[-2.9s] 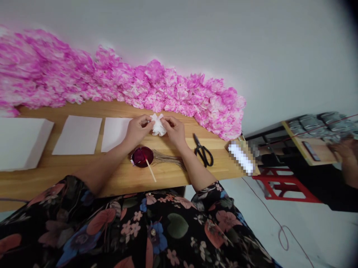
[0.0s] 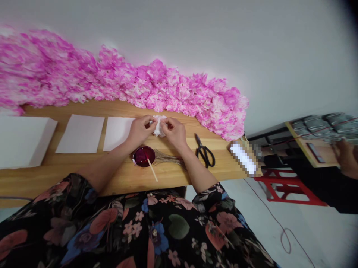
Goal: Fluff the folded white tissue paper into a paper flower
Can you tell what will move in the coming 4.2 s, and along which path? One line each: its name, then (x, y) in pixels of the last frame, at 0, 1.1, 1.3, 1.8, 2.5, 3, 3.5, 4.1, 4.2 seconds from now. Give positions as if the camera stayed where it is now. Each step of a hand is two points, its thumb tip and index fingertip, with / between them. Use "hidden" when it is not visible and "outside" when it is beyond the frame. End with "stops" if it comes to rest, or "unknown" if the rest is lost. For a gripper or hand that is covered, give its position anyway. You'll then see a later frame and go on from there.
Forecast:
right hand: (162, 124)/(160, 126) (161, 123)/(160, 126) (162, 123)/(161, 126) (160, 122)/(160, 123) (162, 119)/(162, 122) (161, 119)/(160, 123) (170, 113)/(165, 123) (166, 115)/(166, 125) (169, 114)/(168, 125)

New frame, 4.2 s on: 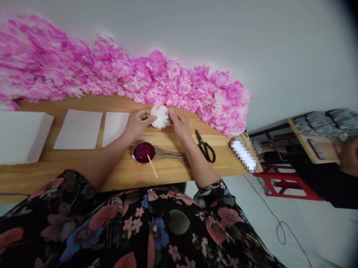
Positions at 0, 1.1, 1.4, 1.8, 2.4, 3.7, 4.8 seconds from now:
left hand: (161, 117)/(155, 117) (159, 119)/(155, 112) (160, 119)/(156, 110) (156, 115)/(151, 104) (157, 117)/(153, 104) stops
right hand: (169, 108)/(168, 121) (162, 113)/(162, 118) (165, 111)/(165, 114) (171, 108)/(165, 117) (160, 116)/(160, 115) (160, 117)/(161, 119) (160, 114)/(158, 114)

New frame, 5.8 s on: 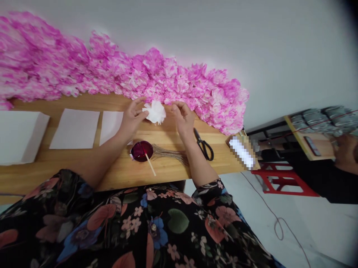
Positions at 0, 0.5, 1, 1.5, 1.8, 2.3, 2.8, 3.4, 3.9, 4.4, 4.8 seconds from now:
left hand: (149, 112)/(145, 99) (155, 115)/(151, 102) (150, 111)/(149, 96) (152, 113)/(150, 100) (153, 116)/(150, 101) (154, 117)/(151, 101) (156, 118)/(150, 102) (153, 115)/(153, 107) (155, 121)/(151, 124) stops
right hand: (173, 104)/(171, 105) (157, 115)/(157, 117) (175, 103)/(170, 106) (161, 112)/(161, 111) (166, 107)/(163, 116) (160, 113)/(158, 113) (161, 116)/(163, 120) (165, 114)/(162, 115) (166, 111)/(164, 104) (162, 114)/(160, 115) (155, 118)/(154, 120)

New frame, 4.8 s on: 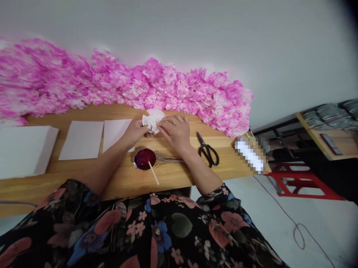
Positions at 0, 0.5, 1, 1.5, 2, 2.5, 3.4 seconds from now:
right hand: (156, 126)/(156, 127) (159, 124)/(156, 123) (158, 125)/(156, 122) (157, 126)/(157, 123) (161, 123)/(158, 114) (162, 124)/(167, 129) (161, 130)/(160, 134)

